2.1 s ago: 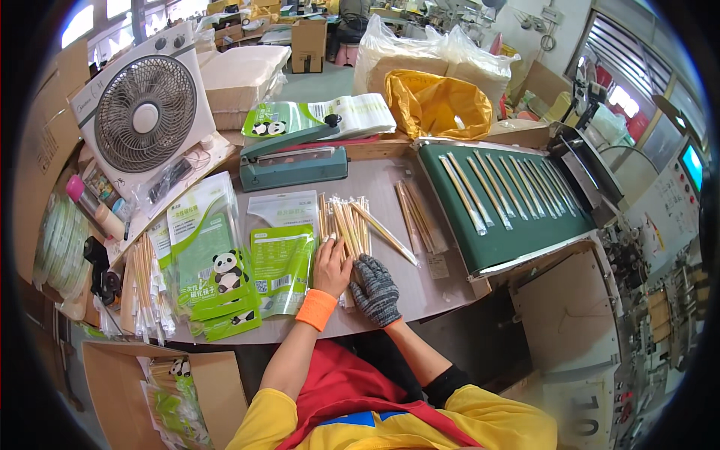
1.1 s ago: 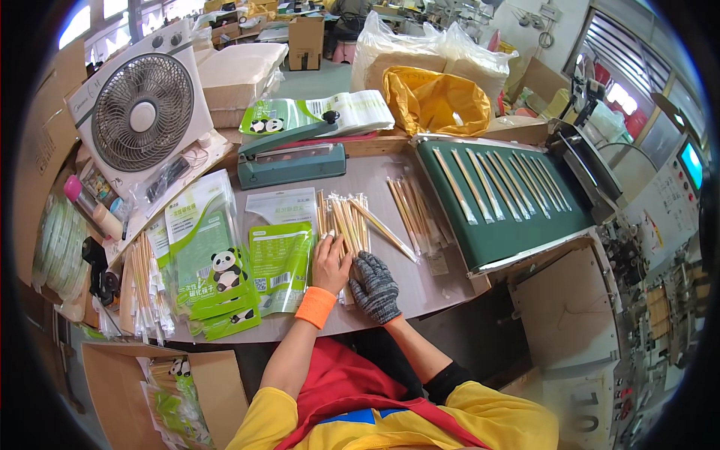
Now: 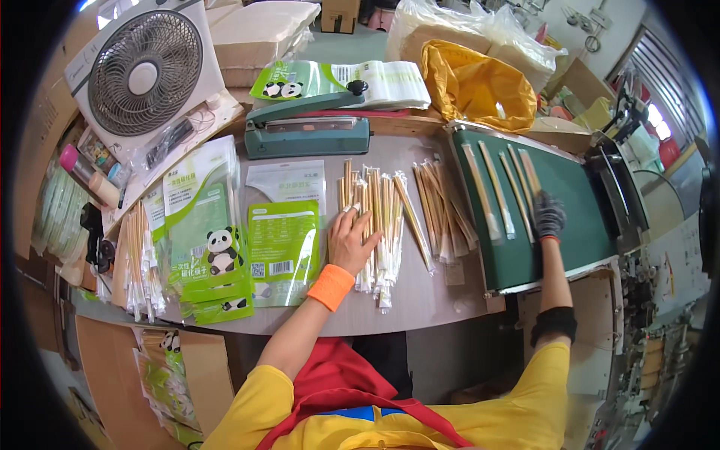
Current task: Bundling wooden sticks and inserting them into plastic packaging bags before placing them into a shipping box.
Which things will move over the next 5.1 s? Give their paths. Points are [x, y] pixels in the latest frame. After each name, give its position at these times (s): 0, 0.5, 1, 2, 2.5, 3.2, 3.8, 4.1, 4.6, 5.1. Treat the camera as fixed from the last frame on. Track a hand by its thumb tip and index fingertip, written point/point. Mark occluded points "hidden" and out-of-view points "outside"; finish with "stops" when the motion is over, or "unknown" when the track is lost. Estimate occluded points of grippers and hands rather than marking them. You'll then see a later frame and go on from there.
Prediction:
bundle of wrapped wooden chopsticks: [374, 225] [391, 224] [364, 260] [348, 370] [334, 370] [330, 361] [325, 336] [144, 410] hidden hidden
green panda packaging bag: [286, 233] [286, 233] [286, 233] [284, 236] [301, 260] [318, 264] [324, 327] [148, 409] [183, 442] [182, 445]
left hand: [381, 234]/[368, 211] [375, 223]/[352, 199] [374, 249]/[369, 233] [286, 284]/[281, 279] [322, 308]/[320, 309] [299, 335]/[299, 333] [251, 346]/[270, 350] unknown
right hand: [541, 197]/[545, 196] [432, 185]/[447, 183] [365, 256]/[382, 236] [360, 328]/[354, 319] [333, 336]/[328, 321] [367, 330]/[374, 318] [389, 350]/[382, 334] [256, 405]/[238, 377] [244, 350]/[244, 350] [308, 337]/[305, 338]

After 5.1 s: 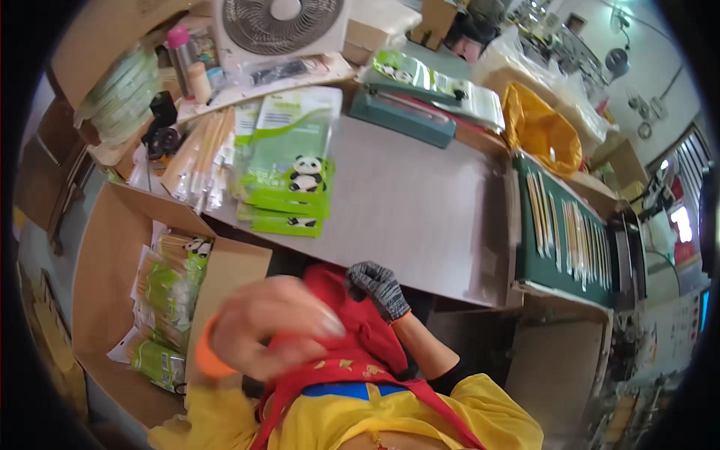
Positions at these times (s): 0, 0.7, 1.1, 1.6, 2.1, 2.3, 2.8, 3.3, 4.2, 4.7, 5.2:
bundle of wrapped wooden chopsticks: hidden [484, 213] [484, 213] [484, 213] [484, 213] [484, 213] [484, 213] [484, 213] [435, 192] [399, 204] [398, 201]
left hand: [301, 343]/[306, 324] [490, 408]/[499, 411] [482, 401]/[493, 406] [482, 396]/[495, 403] [484, 396]/[503, 404] [493, 401]/[507, 401] outside [404, 374]/[424, 378] [429, 227]/[424, 202] [395, 212]/[389, 190] [392, 211]/[387, 191]
right hand: [357, 273]/[352, 274] [427, 269]/[427, 264] stops

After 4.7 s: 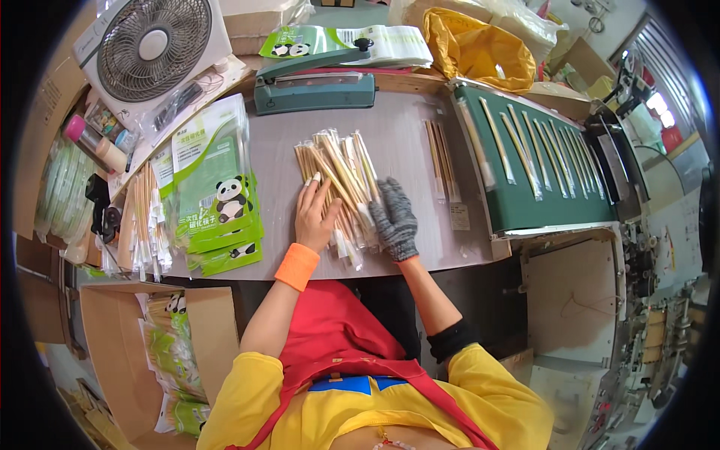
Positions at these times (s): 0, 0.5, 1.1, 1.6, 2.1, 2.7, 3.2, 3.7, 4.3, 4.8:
bundle of wrapped wooden chopsticks: [340, 193] [338, 190] [340, 190] [356, 190] [361, 188] [395, 177] [344, 243] [349, 321] [342, 317] [347, 321]
left hand: [339, 203]/[327, 181] [336, 202]/[325, 182] [336, 204]/[328, 184] [348, 207]/[335, 180] [351, 207]/[341, 180] [356, 166]/[334, 151] [349, 229]/[338, 215] [372, 301]/[368, 274] [216, 219]/[211, 210] [234, 208]/[232, 207]
right hand: [374, 205]/[381, 189] [365, 212]/[371, 196] [369, 214]/[377, 195] [539, 158]/[552, 147] [561, 163]/[565, 165] [437, 129]/[455, 133] [338, 248]/[360, 215] [356, 281]/[355, 237] [343, 279]/[341, 267] [350, 279]/[347, 266]

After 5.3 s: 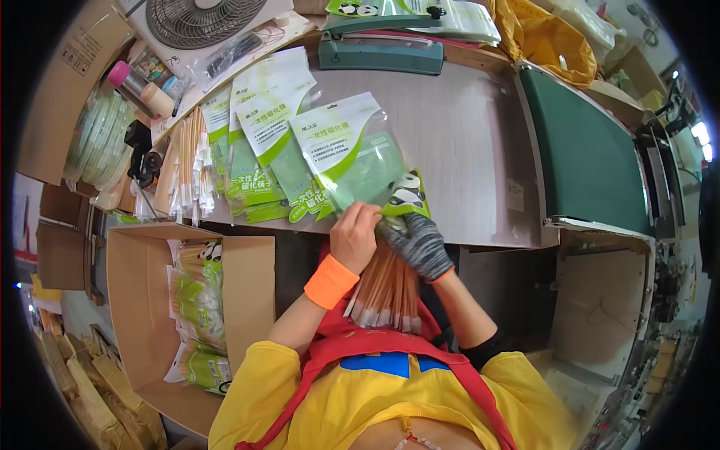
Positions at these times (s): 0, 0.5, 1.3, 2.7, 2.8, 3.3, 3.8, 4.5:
bundle of wrapped wooden chopsticks: [387, 281] [381, 278] [396, 142] hidden hidden hidden hidden hidden
green panda packaging bag: [360, 161] [388, 178] [390, 155] [192, 374] [192, 374] [192, 374] hidden hidden
bundle of wrapped wooden chopsticks: hidden hidden hidden hidden hidden [513, 150] [513, 150] [498, 130]
green panda packaging bag: [281, 141] [281, 141] [281, 141] [359, 107] [372, 119] [366, 121] [355, 120] [361, 123]
left hand: [375, 217]/[376, 210] [348, 253]/[344, 243] [353, 166]/[365, 190] [368, 170]/[372, 166] [365, 187]/[369, 182] [403, 168]/[405, 146] [406, 182]/[408, 171] [485, 153]/[470, 127]
right hand: [383, 232]/[388, 221] [429, 275]/[449, 247] [461, 202]/[462, 202] [399, 191]/[416, 167] [391, 196]/[400, 175] [386, 200]/[399, 176] [473, 221]/[479, 210] [481, 173]/[497, 154]

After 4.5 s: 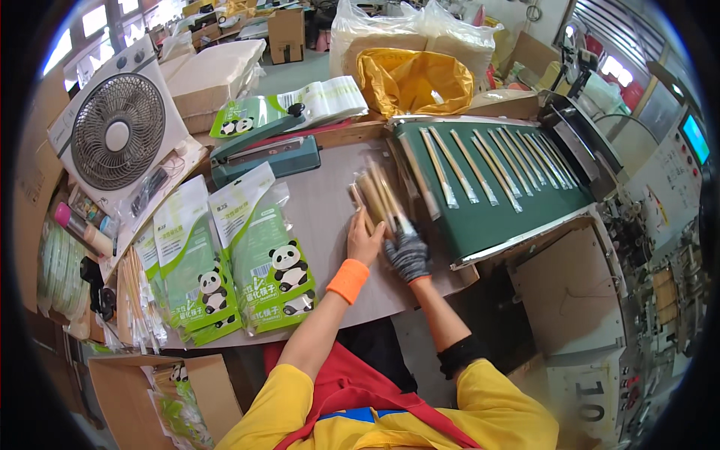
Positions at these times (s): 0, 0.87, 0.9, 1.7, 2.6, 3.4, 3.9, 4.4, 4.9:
bundle of wrapped wooden chopsticks: [380, 202] [336, 235] [335, 237] [334, 242] [333, 245] [337, 239] [348, 230] [342, 222] [341, 238]
left hand: [383, 224]/[363, 205] [344, 242]/[328, 220] [344, 243]/[328, 220] [342, 252]/[336, 230] [342, 252]/[333, 229] [344, 249]/[330, 226] [350, 248]/[337, 223] [351, 250]/[337, 225] [339, 238]/[316, 213]
right hand: [388, 242]/[397, 218] [362, 195]/[367, 188] [361, 195]/[366, 187] [368, 253]/[369, 244] [364, 260]/[363, 250] [375, 238]/[380, 228] [517, 162]/[530, 154] [536, 168]/[544, 171] [421, 194]/[425, 187]

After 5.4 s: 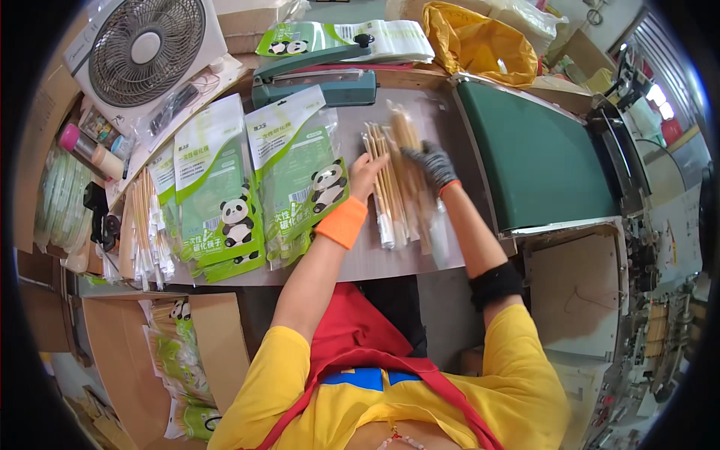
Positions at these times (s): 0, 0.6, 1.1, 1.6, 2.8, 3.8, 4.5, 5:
bundle of wrapped wooden chopsticks: [397, 186] [384, 310] [380, 323] [374, 332] [360, 309] [315, 175] [328, 201] [293, 231]
green panda packaging bag: [297, 166] [297, 166] [297, 166] [332, 183] [348, 240] [314, 176] [333, 167] [314, 169]
green panda packaging bag: hidden [326, 238] [326, 238] [326, 238] [326, 238] [326, 238] [408, 259] [441, 245]
left hand: [395, 153]/[383, 149] [387, 312]/[376, 274] [360, 268]/[353, 259] [353, 238]/[347, 237] [327, 323]/[325, 323] [278, 232]/[276, 228] [302, 116]/[303, 112] [261, 107]/[254, 94]
right hand: [424, 149]/[436, 145] [399, 298]/[404, 271] [391, 281]/[386, 266] [387, 303]/[382, 289] [403, 317]/[399, 302] [366, 220]/[365, 207] [412, 142]/[403, 131] [389, 229]/[396, 205]

